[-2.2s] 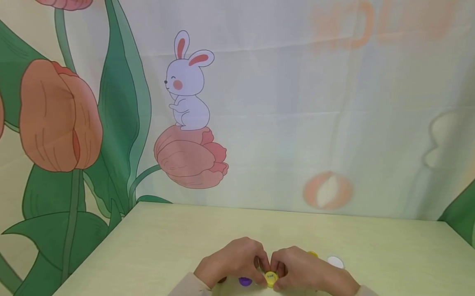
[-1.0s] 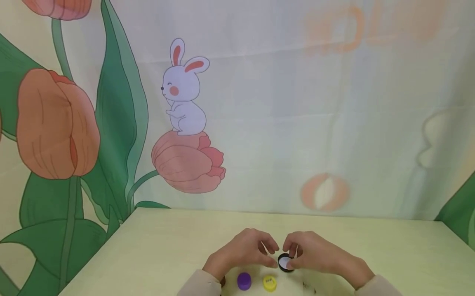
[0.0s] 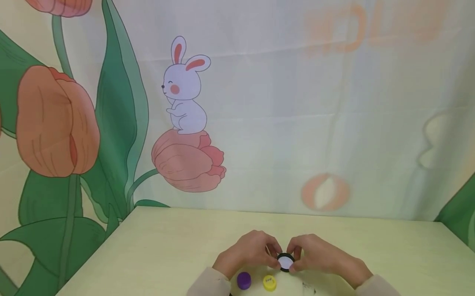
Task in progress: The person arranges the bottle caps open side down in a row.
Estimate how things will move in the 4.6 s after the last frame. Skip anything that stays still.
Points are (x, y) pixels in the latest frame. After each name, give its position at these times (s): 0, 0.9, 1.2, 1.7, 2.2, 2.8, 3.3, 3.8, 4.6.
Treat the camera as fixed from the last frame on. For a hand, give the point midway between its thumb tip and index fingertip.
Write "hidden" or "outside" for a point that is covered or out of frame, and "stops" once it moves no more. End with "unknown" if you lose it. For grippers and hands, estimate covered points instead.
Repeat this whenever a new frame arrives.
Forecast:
large black bottle cap: (286, 262) (285, 258) (284, 251) (281, 246) (281, 242) (282, 241) (282, 241) (281, 239) (283, 249)
left hand: (276, 252) (276, 250) (276, 245) (275, 239) (274, 237) (276, 235) (278, 235) (277, 235) (278, 244)
right hand: (285, 255) (283, 252) (282, 246) (281, 241) (283, 239) (285, 238) (285, 237) (281, 233) (283, 244)

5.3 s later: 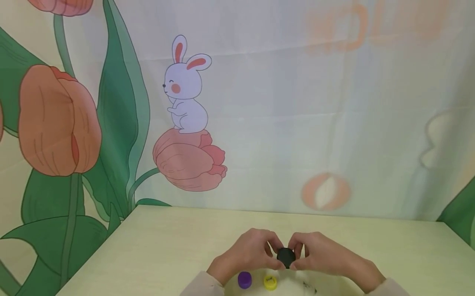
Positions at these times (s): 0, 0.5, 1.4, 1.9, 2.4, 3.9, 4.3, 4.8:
large black bottle cap: (286, 257) (286, 264) (292, 272) (295, 280) stops
left hand: (280, 252) (279, 258) (285, 264) (286, 269) (286, 270) (300, 247) stops
right hand: (286, 253) (285, 259) (292, 266) (296, 274) (296, 276) (310, 250) stops

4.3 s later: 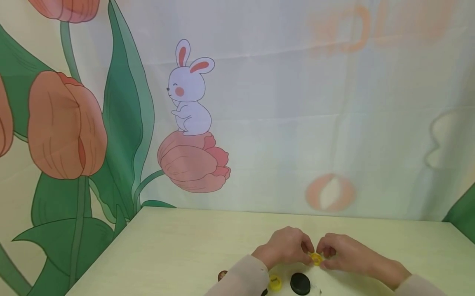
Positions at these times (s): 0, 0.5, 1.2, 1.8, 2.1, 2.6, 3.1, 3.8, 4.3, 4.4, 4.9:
golden yellow bottle cap with red print: (316, 259) (316, 258) (315, 254) (313, 254) (310, 255) (310, 253) (311, 254) (311, 254) (311, 255) (313, 257) (320, 269)
left hand: (306, 250) (306, 250) (306, 247) (305, 248) (303, 247) (303, 247) (304, 246) (306, 247) (305, 250) (306, 251) (311, 261)

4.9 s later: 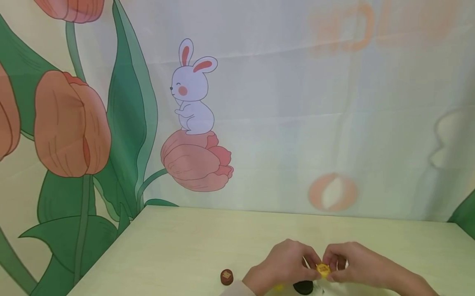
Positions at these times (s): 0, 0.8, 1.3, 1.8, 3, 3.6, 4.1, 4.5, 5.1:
golden yellow bottle cap with red print: (323, 270) (326, 283) (328, 285) stops
white bottle cap: hidden hidden hidden (342, 264) (340, 264) (334, 251) (334, 244) (334, 245) (333, 241)
left hand: (313, 261) (317, 272) (318, 273) (324, 255) (331, 254) (325, 243) (323, 238) stops
right hand: (318, 262) (324, 274) (325, 272) (334, 251) (335, 256) (331, 243) (332, 238) (333, 239) (331, 234)

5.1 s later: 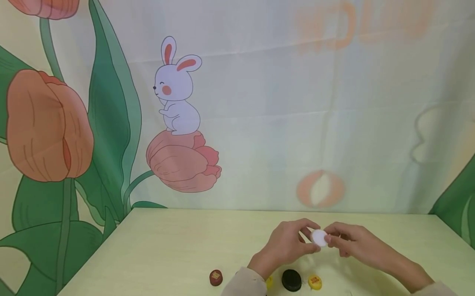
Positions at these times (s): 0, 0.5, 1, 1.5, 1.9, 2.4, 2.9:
white bottle cap: (320, 238) (320, 239) (330, 257) (336, 273) (335, 276) (336, 279) (336, 280)
left hand: (313, 232) (312, 233) (320, 251) (324, 264) (322, 266) (322, 267) (319, 256)
right hand: (318, 231) (315, 234) (324, 251) (331, 265) (330, 268) (331, 270) (325, 262)

